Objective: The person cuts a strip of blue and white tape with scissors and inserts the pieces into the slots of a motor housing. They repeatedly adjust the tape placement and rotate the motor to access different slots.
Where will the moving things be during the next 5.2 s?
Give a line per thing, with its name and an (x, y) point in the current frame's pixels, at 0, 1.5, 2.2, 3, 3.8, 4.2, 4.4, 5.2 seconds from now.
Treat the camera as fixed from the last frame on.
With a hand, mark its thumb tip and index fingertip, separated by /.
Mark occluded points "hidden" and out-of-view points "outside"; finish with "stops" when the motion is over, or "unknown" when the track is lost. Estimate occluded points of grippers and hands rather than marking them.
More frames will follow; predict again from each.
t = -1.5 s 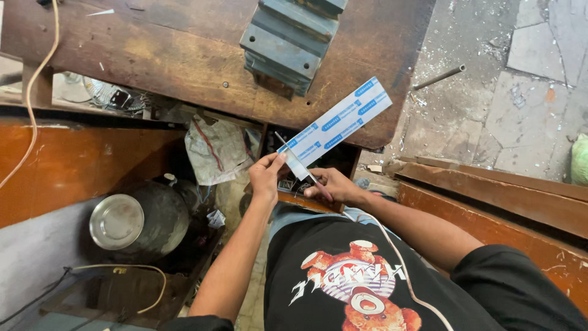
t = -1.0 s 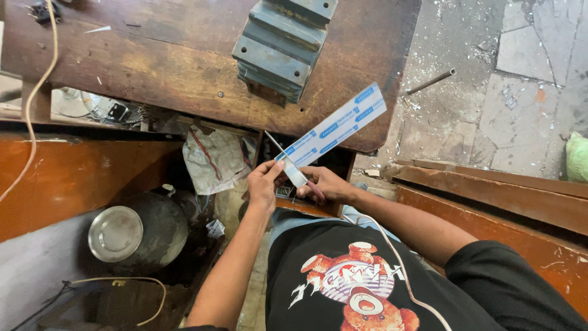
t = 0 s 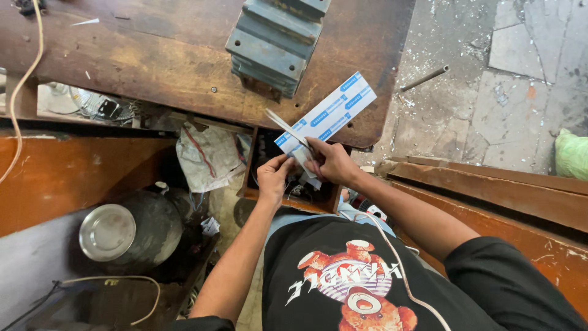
scissors with maroon handles: (307, 145) (314, 185) (317, 188) (315, 185) (319, 165) (332, 152) (315, 140) (326, 187)
small white tape strip: (306, 165) (297, 169) (292, 161) (295, 166) (305, 188) (317, 170) (312, 164) (304, 167)
left hand: (291, 160)/(293, 156) (285, 159)/(286, 159) (280, 153)/(282, 151) (280, 156)/(282, 153) (295, 174)/(295, 174) (303, 159)/(305, 157) (299, 160)/(301, 158) (294, 160)/(295, 158)
right hand: (306, 164)/(305, 140) (311, 205)/(306, 189) (315, 210)/(310, 191) (309, 202)/(304, 187) (309, 186)/(308, 164) (321, 167)/(322, 143) (314, 161)/(313, 137) (326, 209)/(319, 192)

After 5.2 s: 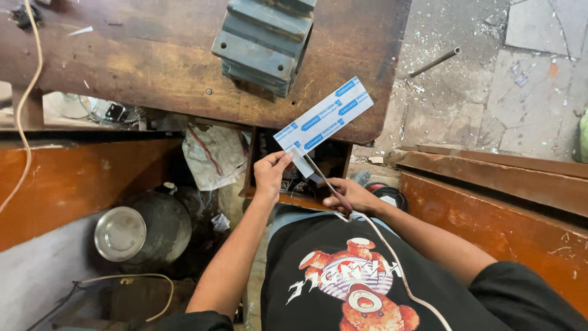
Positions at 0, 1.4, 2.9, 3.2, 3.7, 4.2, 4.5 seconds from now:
scissors with maroon handles: (325, 181) (320, 183) (322, 182) (317, 177) (309, 169) (307, 170) (313, 162)
right hand: (325, 204)/(319, 187) (316, 202)/(312, 185) (319, 202)/(312, 184) (313, 197)/(307, 181) (305, 185)/(299, 176) (303, 188)/(296, 171) (304, 181)/(300, 161)

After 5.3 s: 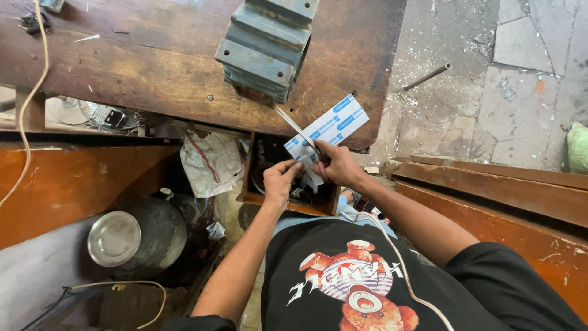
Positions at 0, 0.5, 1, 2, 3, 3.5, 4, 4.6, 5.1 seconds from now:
scissors with maroon handles: (312, 145) (339, 192) (320, 183) (323, 191) (325, 193) (320, 182) (314, 174) (312, 175) (306, 170)
small white tape strip: (311, 175) (304, 167) (304, 169) (305, 173) (303, 165) (303, 164) (304, 169) (298, 171) (299, 170)
left hand: (300, 165)/(300, 163) (293, 158)/(294, 156) (294, 160)/(294, 159) (295, 161)/(295, 161) (291, 156)/(293, 155) (292, 154)/(291, 152) (292, 158)/(292, 157) (286, 159)/(287, 158) (286, 158)/(287, 159)
right hand: (314, 166)/(312, 142) (335, 221)/(333, 195) (315, 202)/(311, 186) (318, 210)/(312, 193) (320, 211)/(316, 192) (316, 201)/(311, 184) (309, 192)/(304, 178) (309, 193)/(301, 177) (305, 188)/(295, 171)

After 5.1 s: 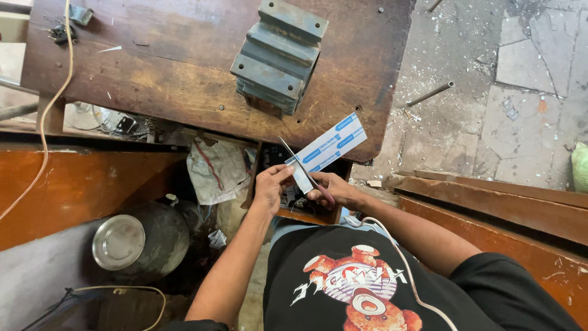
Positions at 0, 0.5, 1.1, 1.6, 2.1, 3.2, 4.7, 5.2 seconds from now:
scissors with maroon handles: (310, 179) (320, 181) (309, 174) (355, 120) (377, 110) stops
blue and white tape sheet: (330, 145) (329, 130) (330, 122) stops
small white tape strip: (302, 179) (310, 179) (301, 176) (326, 158) (311, 178) hidden hidden hidden
small blue and white tape strip: hidden hidden hidden hidden (298, 183) (305, 157) hidden (321, 87)
left hand: (291, 168)/(291, 168) (297, 168)/(297, 168) (286, 167)/(287, 165) (318, 151)/(318, 152) (293, 174)/(292, 177) (297, 159)/(297, 155) (273, 54)/(264, 27) (248, 68)/(241, 50)
right hand: (308, 196)/(299, 180) (316, 199)/(308, 184) (310, 198)/(302, 180) (352, 150)/(366, 111) (308, 182)/(309, 169) (311, 164)/(310, 159) (313, 90)/(317, 86) (324, 106)/(326, 92)

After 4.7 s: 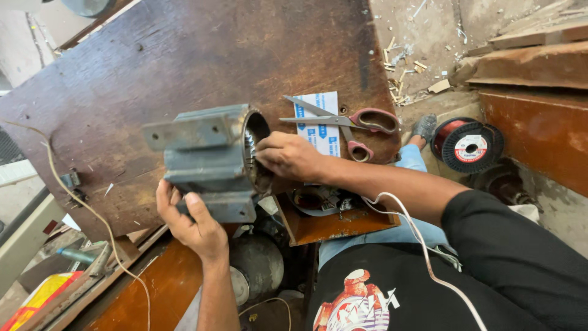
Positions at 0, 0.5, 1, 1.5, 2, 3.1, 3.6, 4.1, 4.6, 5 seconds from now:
grey finned motor housing: (210, 163) (212, 169) (213, 170) (273, 155) (242, 149) (242, 187) stops
small blue and white tape strip: hidden hidden hidden hidden hidden hidden (338, 226) (341, 253) (293, 182) (287, 178)
left hand: (190, 197)/(164, 181) (188, 205)/(173, 190) (161, 199)/(172, 184) (225, 157)/(232, 151) (223, 144)/(232, 141) (216, 178)/(219, 173) (326, 233)/(324, 224) (337, 262)/(334, 253) (240, 270)/(220, 263) (217, 253)/(198, 246)
right hand: (259, 162)/(259, 156) (280, 169)/(270, 159) (266, 168)/(259, 161) (316, 132)/(308, 138) (285, 139)/(288, 148) (353, 202)/(347, 194) (345, 218)/(349, 214) (351, 261)/(347, 253) (297, 187)/(297, 183) (291, 182)/(289, 181)

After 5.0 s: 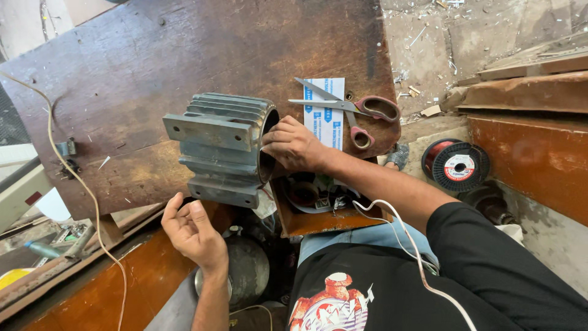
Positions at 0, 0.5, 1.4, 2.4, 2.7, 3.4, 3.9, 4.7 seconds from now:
grey finned motor housing: (223, 147) (223, 147) (217, 141) (222, 131) (216, 134) (242, 137) (296, 119) (294, 125)
small blue and white tape strip: (265, 148) (260, 146) (271, 135) (270, 122) (267, 124) hidden hidden hidden
left hand: (194, 205)/(178, 198) (195, 200)/(179, 192) (175, 142)/(180, 142) (206, 115)/(214, 113) (198, 124)/(204, 120) (215, 125)/(225, 123) (237, 129)/(245, 125) (253, 123)/(255, 126)
right hand: (268, 152)/(266, 151) (259, 147)/(264, 146) (280, 146)/(279, 139) (278, 134)/(274, 128) (276, 133)/(272, 125) (278, 134)/(272, 137) (327, 120)/(321, 125) (306, 113)/(300, 122)

